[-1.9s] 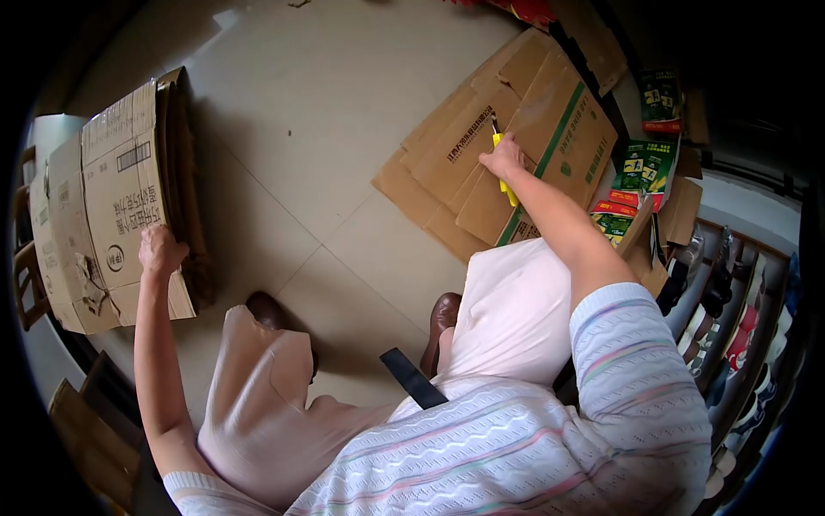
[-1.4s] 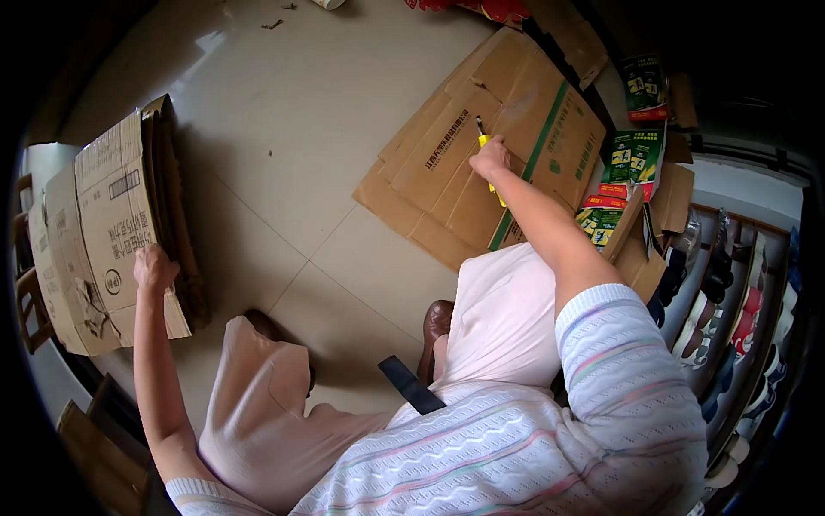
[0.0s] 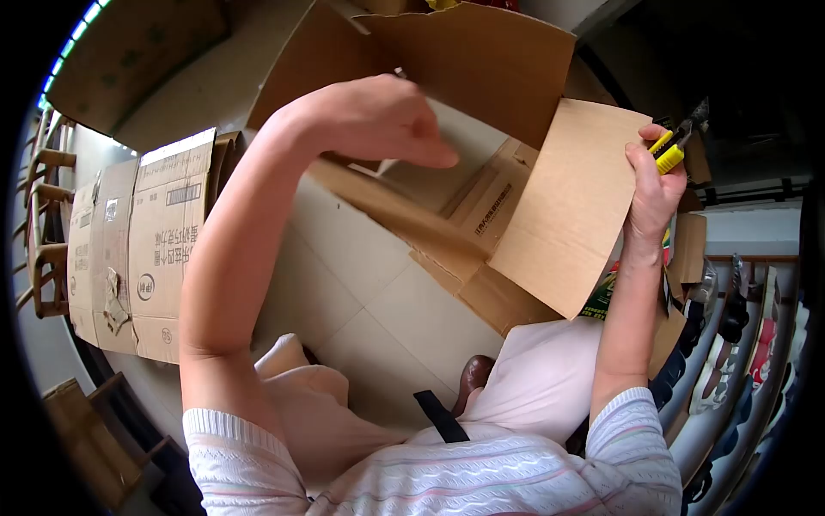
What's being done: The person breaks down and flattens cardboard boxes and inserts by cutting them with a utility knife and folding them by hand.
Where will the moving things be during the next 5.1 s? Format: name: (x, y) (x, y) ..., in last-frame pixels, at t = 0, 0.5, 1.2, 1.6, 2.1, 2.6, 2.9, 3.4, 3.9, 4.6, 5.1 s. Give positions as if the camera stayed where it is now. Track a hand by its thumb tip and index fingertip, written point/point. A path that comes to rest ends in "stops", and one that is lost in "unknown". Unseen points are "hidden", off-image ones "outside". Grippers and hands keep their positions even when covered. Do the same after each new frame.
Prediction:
yellow utility knife: (668, 150) (607, 141) (557, 125) (497, 96) (489, 182) (419, 160) (558, 138) (500, 157) (563, 134) (454, 208) (455, 203)
cardboard box with green stripe: (432, 161) (399, 144) (360, 110) (362, 109) (403, 126) (337, 83) (373, 114) (383, 148) (374, 97) (368, 113) (356, 116)
left hand: (443, 160)/(414, 149) (397, 254)/(415, 229) (283, 118)/(292, 124) (254, 85)/(283, 78) (329, 215)/(349, 168) (347, 131)/(368, 120) (326, 106)/(347, 97) (372, 168)/(379, 175) (385, 130)/(396, 135) (385, 112)/(390, 113) (387, 111)/(384, 113)
right hand: (632, 146)/(639, 132) (582, 139)/(586, 130) (526, 96)/(538, 94) (467, 87)/(467, 68) (486, 145)/(487, 148) (419, 115)/(420, 118) (524, 110)/(559, 102) (471, 156)/(482, 154) (544, 108)/(554, 109) (443, 179)/(446, 188) (443, 182)/(449, 186)

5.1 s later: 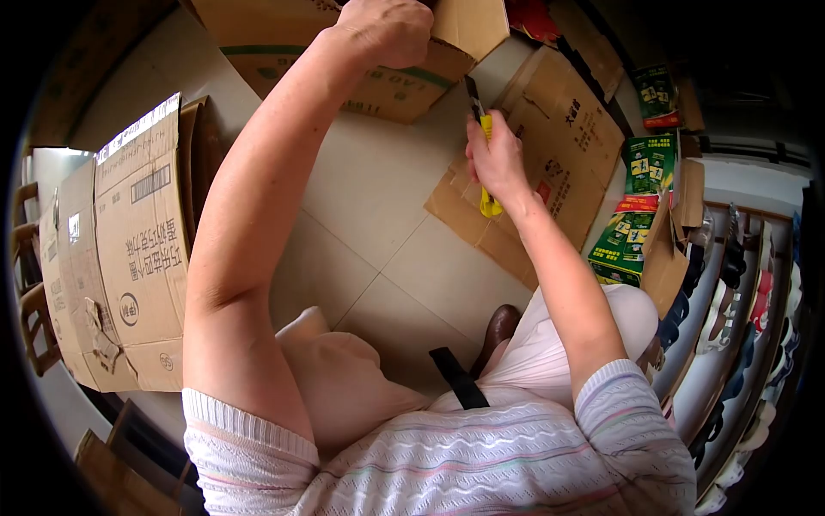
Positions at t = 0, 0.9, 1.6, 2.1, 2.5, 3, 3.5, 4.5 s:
yellow utility knife: (485, 148) (483, 152) (467, 215) (466, 143) (459, 167) (444, 207) (435, 173) (435, 211)
cardboard box with green stripe: (361, 49) (359, 51) (354, 46) (337, 45) (325, 67) (309, 77) (309, 73) (300, 60)
left hand: (404, 41)/(396, 45) (401, 43)/(399, 44) (386, 35)/(384, 34) (379, 47)/(380, 41) (365, 65)/(373, 64) (351, 87)/(359, 81) (353, 86)/(365, 80) (346, 89)/(365, 76)
right hand: (469, 125)/(474, 129) (467, 131)/(474, 134) (444, 174)/(454, 175) (449, 128)/(459, 134) (430, 141)/(445, 155) (422, 193)/(431, 199) (414, 155)/(423, 164) (417, 191)/(428, 198)

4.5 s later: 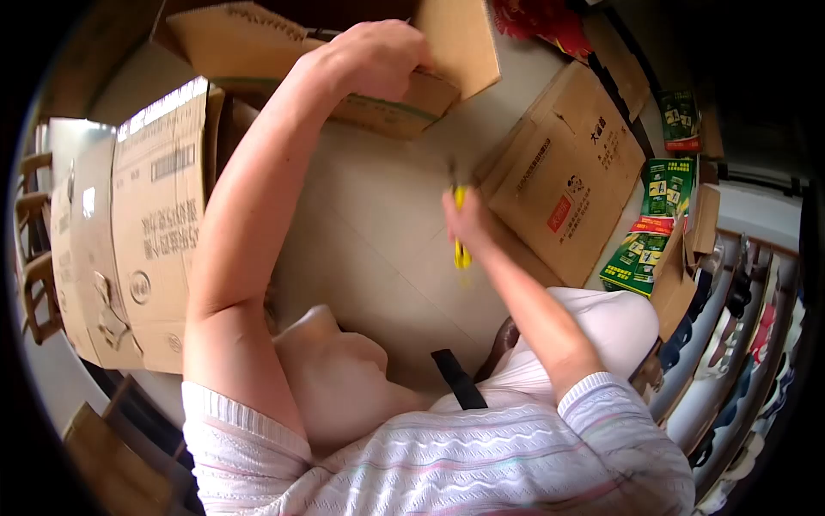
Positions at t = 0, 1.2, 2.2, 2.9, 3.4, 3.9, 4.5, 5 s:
yellow utility knife: (459, 217) (513, 178) (562, 157) (484, 189) (473, 239) (527, 198) (608, 166) (745, 131)
cardboard box with green stripe: (342, 54) (397, 57) (414, 42) (381, 53) (399, 62) (415, 64) (454, 39) (538, 122)
left hand: (386, 89)/(406, 78) (449, 125)/(465, 133) (459, 112)/(476, 110) (439, 95)/(454, 99) (433, 91)/(459, 91) (457, 140)/(461, 148) (497, 139)/(505, 124) (498, 99)/(540, 38)
right hand: (443, 195)/(453, 202) (475, 129)/(482, 126) (538, 103)/(540, 114) (467, 151)/(471, 161) (460, 216)/(467, 223) (495, 160)/(512, 125) (599, 99)/(597, 91) (728, 122)/(748, 118)

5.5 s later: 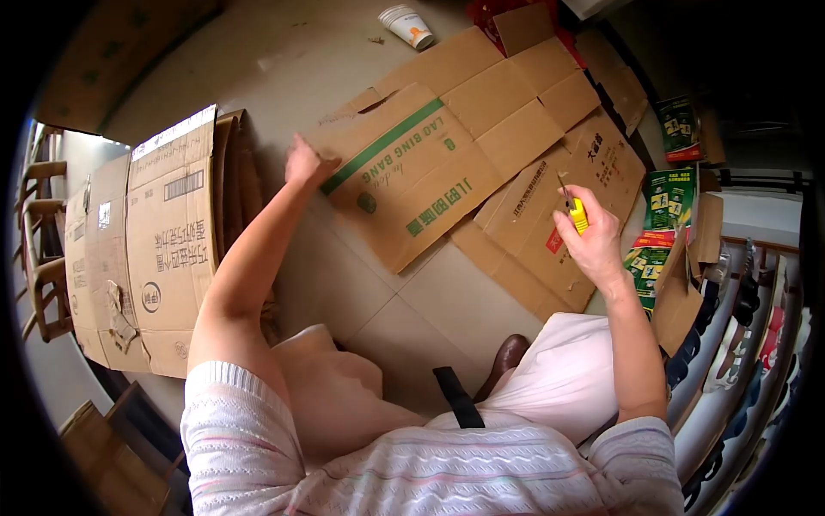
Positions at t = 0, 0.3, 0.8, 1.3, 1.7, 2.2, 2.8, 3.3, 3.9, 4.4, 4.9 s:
yellow utility knife: (576, 213) (561, 192) (499, 219) (427, 268) (425, 258) (438, 251) (444, 239) (444, 242) (462, 242) (521, 229) (542, 212)
cardboard box with green stripe: (451, 139) (462, 139) (510, 120) hidden hidden (121, 312) (129, 301) (139, 290) (159, 292) (145, 254) (145, 254)
cardboard box with red label: (557, 206) (557, 206) (557, 206) (557, 206) (557, 206) (557, 206) (557, 206) (557, 206) (557, 206) (588, 197) (589, 196)
left hand: (337, 159)/(299, 133) (352, 182)/(338, 186) (360, 134)/(364, 124) unknown
right hand: (560, 211)/(569, 187) (544, 194)/(548, 175) (494, 237)/(483, 223) (438, 285)/(427, 274) (432, 277)/(421, 263) (440, 271)/(430, 259) (445, 258)/(437, 247) (445, 257)/(438, 245) (466, 257)/(454, 240) (518, 238)/(511, 218) (537, 220)/(533, 197)

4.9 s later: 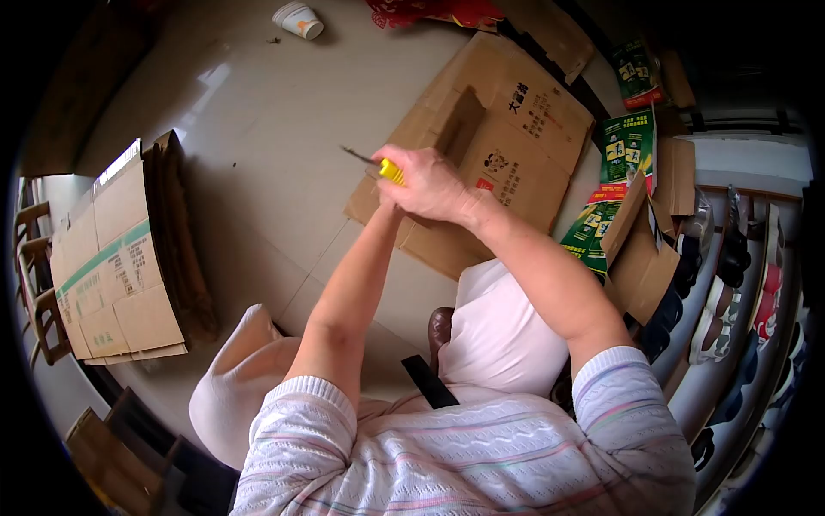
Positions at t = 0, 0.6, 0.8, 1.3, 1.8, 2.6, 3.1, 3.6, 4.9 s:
yellow utility knife: (391, 172) (474, 117) (434, 128) (496, 131) (522, 53) (567, 74) (524, 72) (350, 146) (360, 166)
cardboard box with red label: (496, 148) (369, 71) (350, 62) (392, 82) (342, 131) (354, 97) (288, 87) (271, 80) (267, 86)
left hand: (427, 196)/(421, 194) (324, 20)/(333, 13) (338, 90)/(337, 80) (345, 224)/(391, 132) (287, 275)/(304, 206) (260, 149)/(271, 136) (316, 145)/(310, 136) (302, 112)/(301, 102) (307, 116)/(304, 117)
right hand: (382, 182)/(380, 158) (457, 77)/(459, 73) (446, 55)/(432, 75) (475, 85)/(480, 68) (478, 81)/(478, 45) (529, 69)/(531, 74) (507, 32)/(510, 54) (319, 128)/(340, 131) (339, 142)/(352, 142)

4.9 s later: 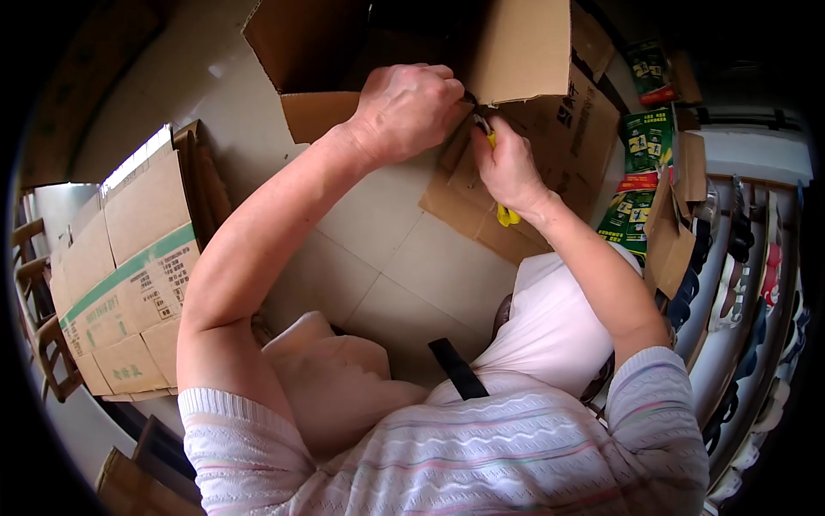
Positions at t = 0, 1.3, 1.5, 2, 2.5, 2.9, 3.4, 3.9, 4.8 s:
yellow utility knife: (494, 161) (470, 176) (476, 179) (466, 189) (456, 165) (454, 165) (452, 166) (446, 183) (439, 187)
cardboard box with red label: (406, 62) (353, 70) (355, 75) (328, 67) (316, 60) (317, 64) (320, 65) (320, 76) (305, 75)
left hand: (450, 104)/(441, 104) (414, 115)/(411, 109) (415, 120)/(412, 114) (393, 103)/(391, 96) (390, 104)/(386, 94) (384, 107)/(383, 96) (390, 117)/(388, 104) (390, 120)/(385, 110) (382, 108)/(379, 99)
right hand: (472, 134)/(481, 136) (448, 155)/(459, 160) (452, 159)/(462, 163) (446, 170)/(456, 175) (436, 147)/(453, 154) (433, 142)/(450, 152) (422, 141)/(437, 148) (410, 151)/(422, 158) (412, 161)/(423, 166)

